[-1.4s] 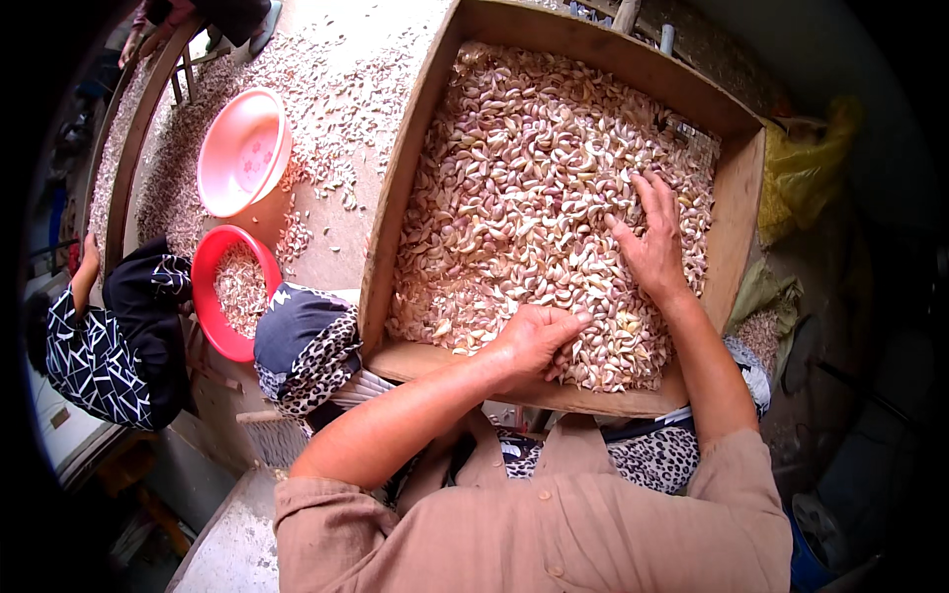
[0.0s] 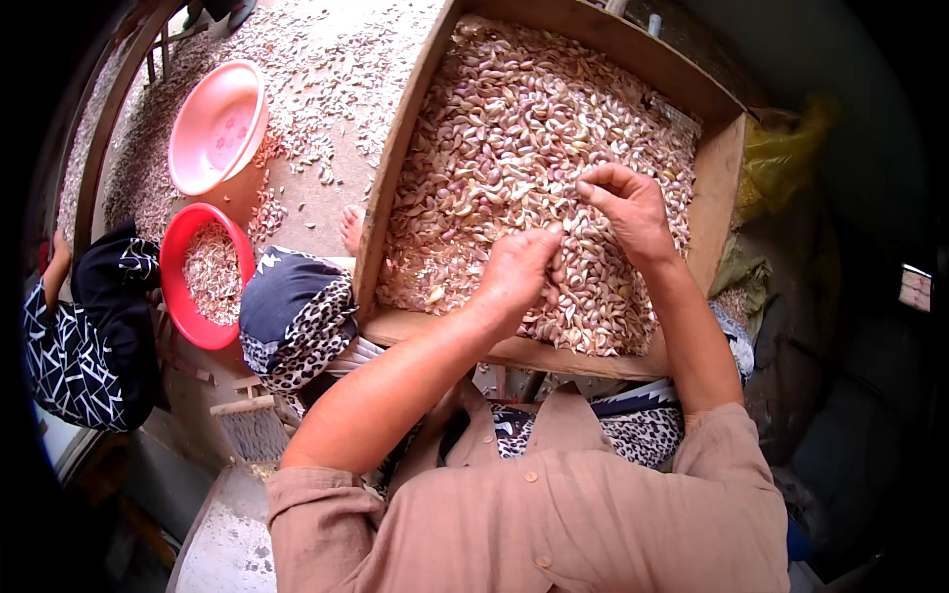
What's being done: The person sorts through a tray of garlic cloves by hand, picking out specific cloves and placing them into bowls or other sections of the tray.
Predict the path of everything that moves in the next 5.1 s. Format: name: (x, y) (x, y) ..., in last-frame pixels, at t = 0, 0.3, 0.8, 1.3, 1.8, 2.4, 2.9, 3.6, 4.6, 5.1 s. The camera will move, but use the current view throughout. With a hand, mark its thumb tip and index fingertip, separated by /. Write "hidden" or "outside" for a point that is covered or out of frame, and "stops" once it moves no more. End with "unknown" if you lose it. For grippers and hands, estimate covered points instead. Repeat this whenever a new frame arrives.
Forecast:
handful of garlic cloves: hidden (554, 295) (550, 304) (543, 298) (543, 294) (537, 297) (526, 292) (524, 285) hidden hidden
pale garlic clove: (575, 185) (573, 252) (574, 266) hidden hidden hidden hidden hidden hidden hidden
left hand: (560, 229)/(560, 263) (566, 244)/(566, 283) (571, 263)/(561, 292) (563, 260)/(555, 287) (561, 257)/(556, 283) (549, 242)/(559, 266) (535, 228)/(551, 254) (540, 227)/(524, 267) (559, 242)/(539, 277) (569, 255)/(547, 290)
right hand: (581, 190)/(577, 184) (584, 257)/(576, 255) (588, 267)/(583, 251) (652, 177)/(650, 166) (636, 178)/(637, 169) (564, 294)/(567, 278) (556, 299)/(560, 274) (595, 243)/(597, 230) (528, 150)/(552, 104) (431, 166)/(432, 138)

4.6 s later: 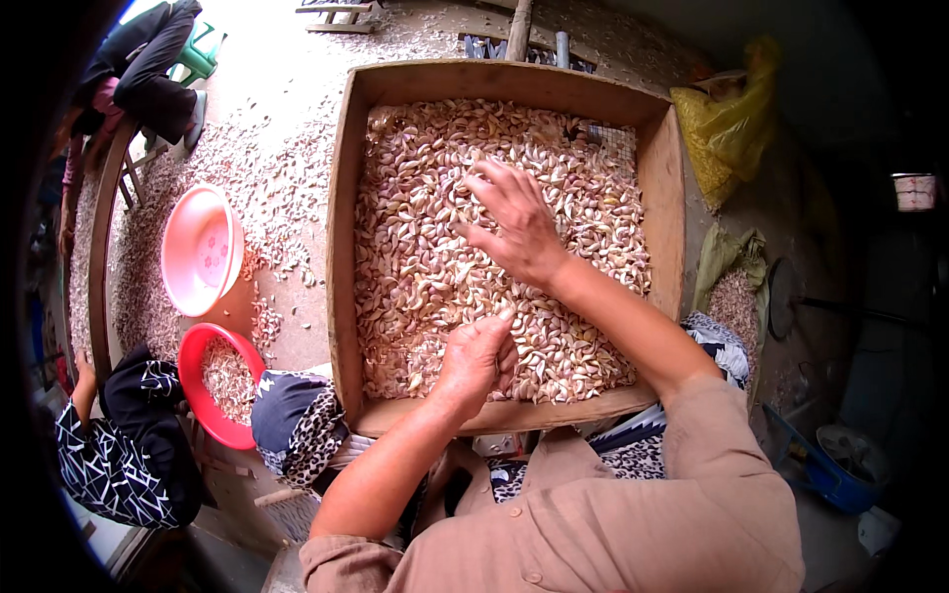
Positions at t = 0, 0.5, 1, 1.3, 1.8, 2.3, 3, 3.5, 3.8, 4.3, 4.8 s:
left hand: (507, 311)/(496, 348) (518, 321)/(504, 359) (538, 326)/(515, 366) (536, 336)/(523, 372) (526, 329)/(513, 366) (529, 329)/(505, 367) (528, 331)/(507, 366) (524, 329)/(500, 366) (520, 327)/(501, 362) (518, 330)/(529, 355) (508, 324)/(504, 358)
right hand: (459, 230)/(471, 176) (385, 264)/(381, 235) (561, 309)/(540, 273) (606, 326)/(603, 319) (631, 239)/(615, 230) (620, 255)/(607, 241) (626, 240)/(618, 232) (613, 248)/(611, 238) (610, 246)/(610, 242) (529, 371)/(540, 361) (642, 288)/(642, 284)

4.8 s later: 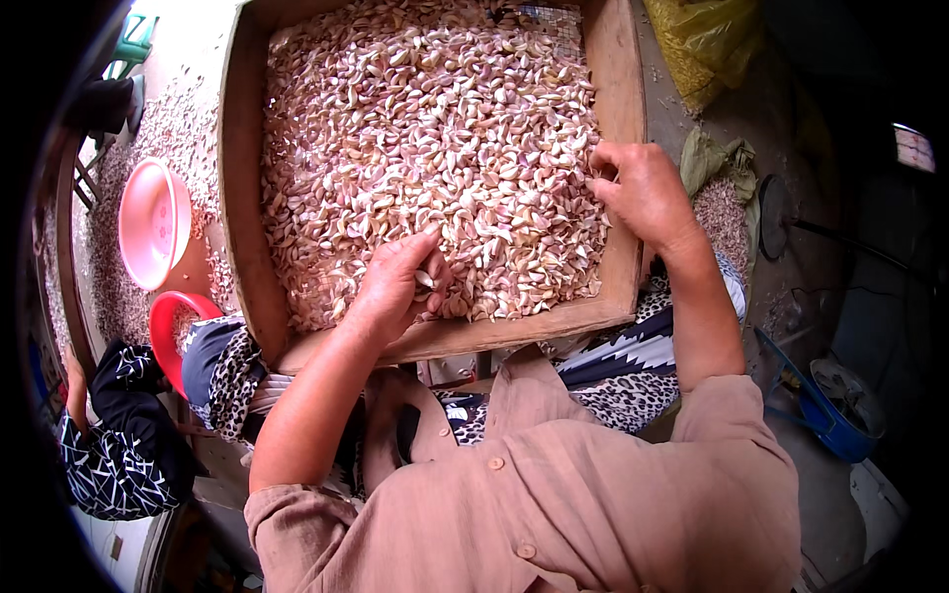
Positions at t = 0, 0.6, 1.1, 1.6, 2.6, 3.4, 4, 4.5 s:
white garlic clove: (589, 178) (572, 160) (494, 198) (423, 275) hidden hidden hidden hidden
left hand: (431, 231)/(429, 271) (433, 230)/(434, 270) (437, 229)/(442, 267) (427, 222)/(444, 248) (427, 220)/(428, 257) (422, 218)/(446, 232) (138, 269)/(164, 314) (200, 376)/(223, 372)
right hand: (597, 177)/(596, 173) (585, 162)/(571, 152) (501, 200)/(493, 193) (434, 270)/(434, 261) (523, 115)/(516, 108) (441, 288)/(424, 264) (482, 142)/(475, 115) (487, 150)/(472, 134)

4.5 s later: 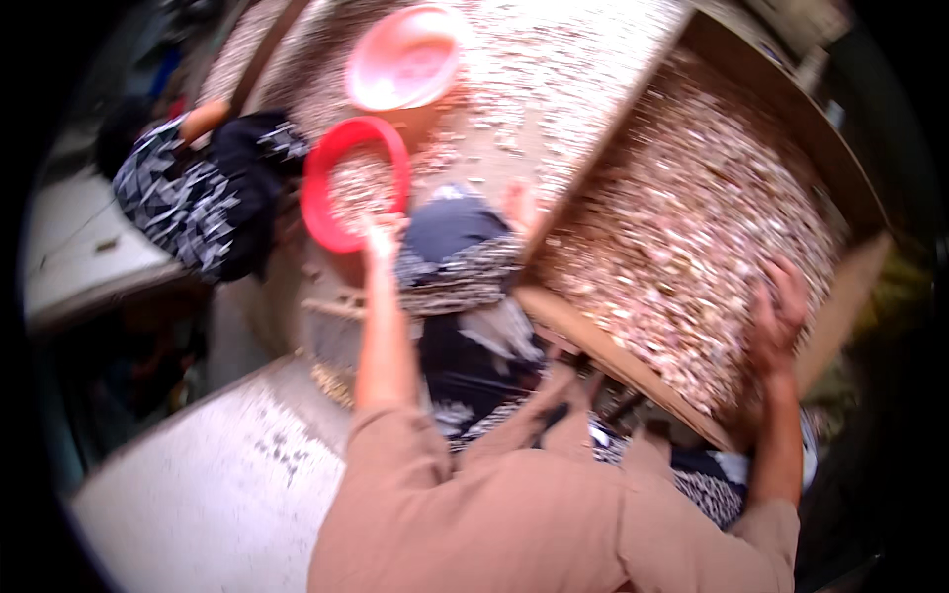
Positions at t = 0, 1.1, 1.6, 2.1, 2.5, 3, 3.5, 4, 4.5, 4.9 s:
small garlic clove: hidden hidden hidden hidden hidden hidden (717, 304) (697, 316) hidden hidden
left hand: (362, 206)/(386, 223) (671, 189)/(667, 191) (663, 187)/(668, 175) (663, 182)/(661, 178) (664, 183)/(665, 173) (667, 184)/(667, 175) (697, 312)/(686, 310) (708, 328)/(716, 309) (691, 365)/(682, 374) (682, 373)/(680, 380)
right hand: (764, 284)/(767, 265) (760, 286)/(764, 273) (758, 293)/(762, 284) (757, 285)/(758, 278) (758, 284)/(761, 279) (755, 285)/(757, 279) (723, 312)/(724, 299) (711, 320)/(711, 310) (789, 271)/(787, 262) (765, 281)/(766, 268)

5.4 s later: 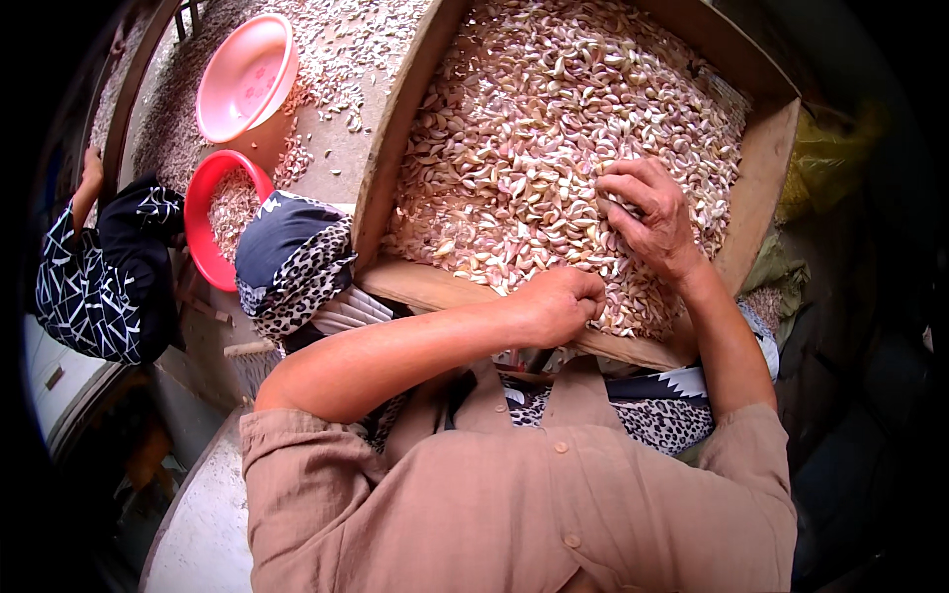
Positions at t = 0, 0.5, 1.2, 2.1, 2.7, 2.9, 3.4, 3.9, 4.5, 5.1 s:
small garlic clove: hidden hidden hidden hidden hidden (654, 219) (623, 257) hidden hidden hidden
left hand: (593, 308)/(591, 314) (597, 311)/(598, 314) (578, 316)/(583, 316) (576, 310)/(580, 314) (581, 313)/(580, 318) (584, 311)/(586, 320) (600, 235)/(608, 272) (621, 290)/(612, 313) (493, 192)/(489, 190) (485, 198)/(483, 190)
right hand: (610, 203)/(608, 185) (525, 166)/(527, 132) (580, 207)/(572, 183) (712, 194)/(709, 185) (669, 227)/(663, 212) (667, 226)/(666, 215) (641, 267)/(637, 255) (690, 186)/(692, 174) (684, 172)/(683, 163) (689, 170)/(688, 159)

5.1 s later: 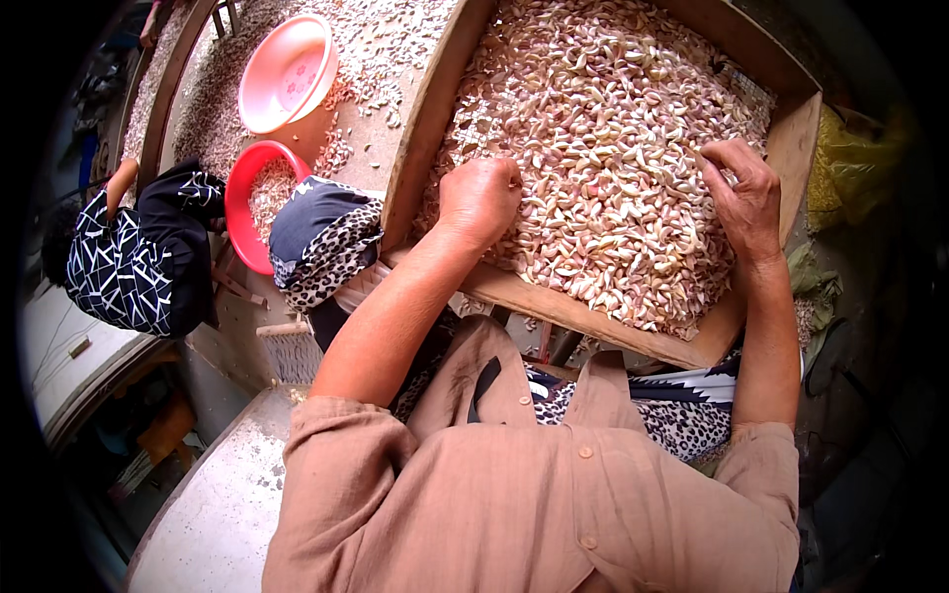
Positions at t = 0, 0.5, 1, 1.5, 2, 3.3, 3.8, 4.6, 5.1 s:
cream garlic clove: hidden hidden hidden (434, 202) (462, 215) hidden hidden hidden hidden
left hand: (514, 190)/(512, 182) (520, 187)/(510, 182) (514, 176)/(507, 178) (425, 202)/(436, 200) (451, 213)/(452, 205) (534, 210)/(544, 227) (519, 195)/(542, 220) (569, 215)/(566, 256) (525, 192)/(555, 218)
right hand: (711, 162)/(710, 152) (700, 165)/(698, 156) (666, 177)/(667, 171) (556, 214)/(560, 211) (562, 215)/(564, 209) (567, 162)/(571, 155) (570, 175)/(570, 156) (555, 156)/(557, 153) (547, 224)/(544, 205)

